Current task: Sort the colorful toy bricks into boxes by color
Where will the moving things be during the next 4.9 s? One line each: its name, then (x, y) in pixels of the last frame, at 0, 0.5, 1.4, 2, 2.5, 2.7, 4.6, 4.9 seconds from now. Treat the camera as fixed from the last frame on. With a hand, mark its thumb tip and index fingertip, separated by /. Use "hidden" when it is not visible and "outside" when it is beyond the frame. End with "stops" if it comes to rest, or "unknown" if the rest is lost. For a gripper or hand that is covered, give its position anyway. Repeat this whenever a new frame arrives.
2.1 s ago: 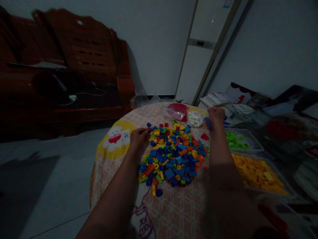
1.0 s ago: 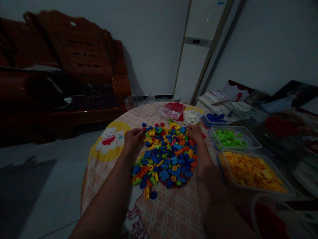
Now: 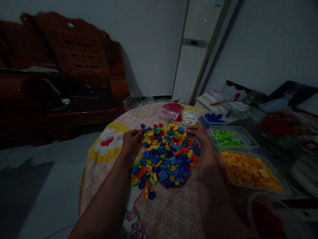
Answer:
small yellow brick: hidden hidden (168, 133) (171, 135) (174, 137) (171, 135) hidden hidden
left hand: (142, 134)/(142, 133) (142, 133)/(143, 132) (171, 137)/(169, 134) (174, 139)/(172, 141) (176, 139)/(172, 134) (174, 138)/(170, 131) (133, 133)/(132, 133) (135, 136)/(136, 134)
right hand: (186, 131)/(187, 129) (186, 130)/(188, 127) (181, 128)/(183, 126) (195, 125)/(195, 121) (183, 128)/(185, 132) (171, 134)/(171, 136) (191, 135)/(188, 135) (191, 135)/(187, 133)

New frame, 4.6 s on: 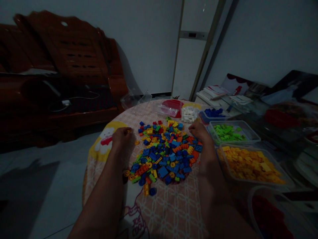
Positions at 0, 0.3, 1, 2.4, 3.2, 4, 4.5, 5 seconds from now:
left hand: (132, 132)/(131, 131) (134, 134)/(135, 132) (146, 137)/(144, 136) (140, 134)/(140, 134) stops
right hand: (191, 131)/(187, 131) (191, 131)/(187, 130) (191, 131)/(186, 130) (177, 130)/(177, 133) (198, 120)/(198, 119) (170, 148)/(170, 147) (175, 137)/(177, 138) (207, 116)/(213, 112)

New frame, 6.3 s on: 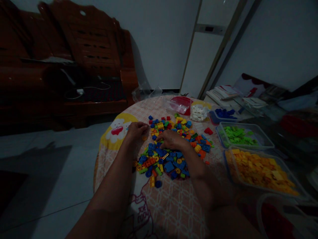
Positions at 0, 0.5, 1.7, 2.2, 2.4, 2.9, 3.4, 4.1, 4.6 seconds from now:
small dark blue brick: hidden (161, 136) (205, 119) hidden hidden hidden hidden hidden hidden
small dark blue brick: hidden hidden hidden hidden hidden hidden (161, 124) (209, 115) hidden
left hand: (148, 127)/(148, 127) (148, 127)/(148, 127) (149, 127)/(149, 128) (148, 127)/(148, 128) (148, 128)/(148, 127) (152, 131)/(153, 128) (161, 128)/(160, 122) (154, 122)/(152, 120) (152, 124)/(151, 121)
right hand: (160, 148)/(155, 142) (161, 137)/(163, 141) (205, 118)/(206, 116) (203, 116)/(203, 114) (182, 121)/(181, 119) (175, 126)/(172, 124) (165, 131)/(160, 127) (206, 115)/(210, 112) (219, 116)/(225, 110)

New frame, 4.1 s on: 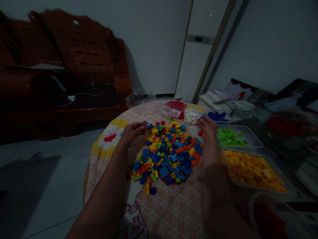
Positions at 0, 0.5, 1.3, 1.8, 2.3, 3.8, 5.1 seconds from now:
blue square brick: (145, 122) (145, 122) hidden hidden (156, 127) hidden hidden
left hand: (147, 128)/(146, 125) (146, 129)/(145, 127) (150, 132)/(150, 126) (153, 132)/(155, 129) (156, 132)/(159, 131) (148, 127)/(148, 126) (147, 132)/(147, 131)
right hand: (199, 119)/(202, 116) (212, 119)/(217, 113) (188, 122)/(188, 120) (178, 126)/(177, 125) (167, 133)/(164, 129) (206, 120)/(208, 117) (149, 143)/(144, 143)

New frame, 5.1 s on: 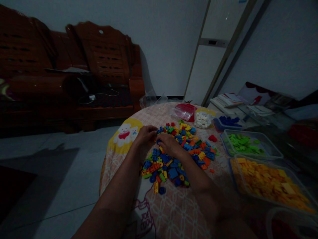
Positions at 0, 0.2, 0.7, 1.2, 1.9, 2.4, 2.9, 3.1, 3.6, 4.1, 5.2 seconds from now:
small dark blue brick: (159, 141) (168, 133) (201, 128) hidden hidden hidden hidden hidden hidden hidden hidden
small blue brick: hidden hidden hidden hidden hidden hidden hidden (181, 135) (208, 133) hidden hidden
left hand: (158, 132)/(158, 131) (159, 132)/(158, 131) (159, 133)/(158, 131) (158, 133)/(158, 131) (158, 133)/(158, 131) (159, 133)/(158, 131) (158, 133)/(158, 131) (159, 133)/(158, 131) (158, 133)/(159, 131) (158, 133)/(159, 131) (161, 138)/(168, 130)
right hand: (160, 143)/(155, 142) (168, 133)/(165, 131) (200, 127)/(201, 127) (219, 126)/(226, 119) (176, 145)/(170, 143) (179, 138)/(175, 135) (176, 141)/(175, 142) (181, 137)/(181, 137) (208, 133)/(210, 131) (218, 125)/(223, 120) (177, 144)/(172, 145)

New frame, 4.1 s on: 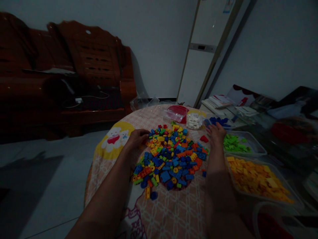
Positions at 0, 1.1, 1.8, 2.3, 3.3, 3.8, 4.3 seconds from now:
left hand: (150, 136)/(151, 134) (153, 141)/(160, 133) (165, 148)/(167, 138) (157, 139)/(161, 133) (157, 141)/(162, 135) (156, 140)/(160, 133) (156, 139)/(159, 133)
right hand: (208, 126)/(213, 121) (169, 146)/(165, 148) (174, 143)/(170, 139) (167, 149)/(162, 146) (182, 137)/(180, 136) (188, 127)/(191, 118) (192, 129)/(191, 122)

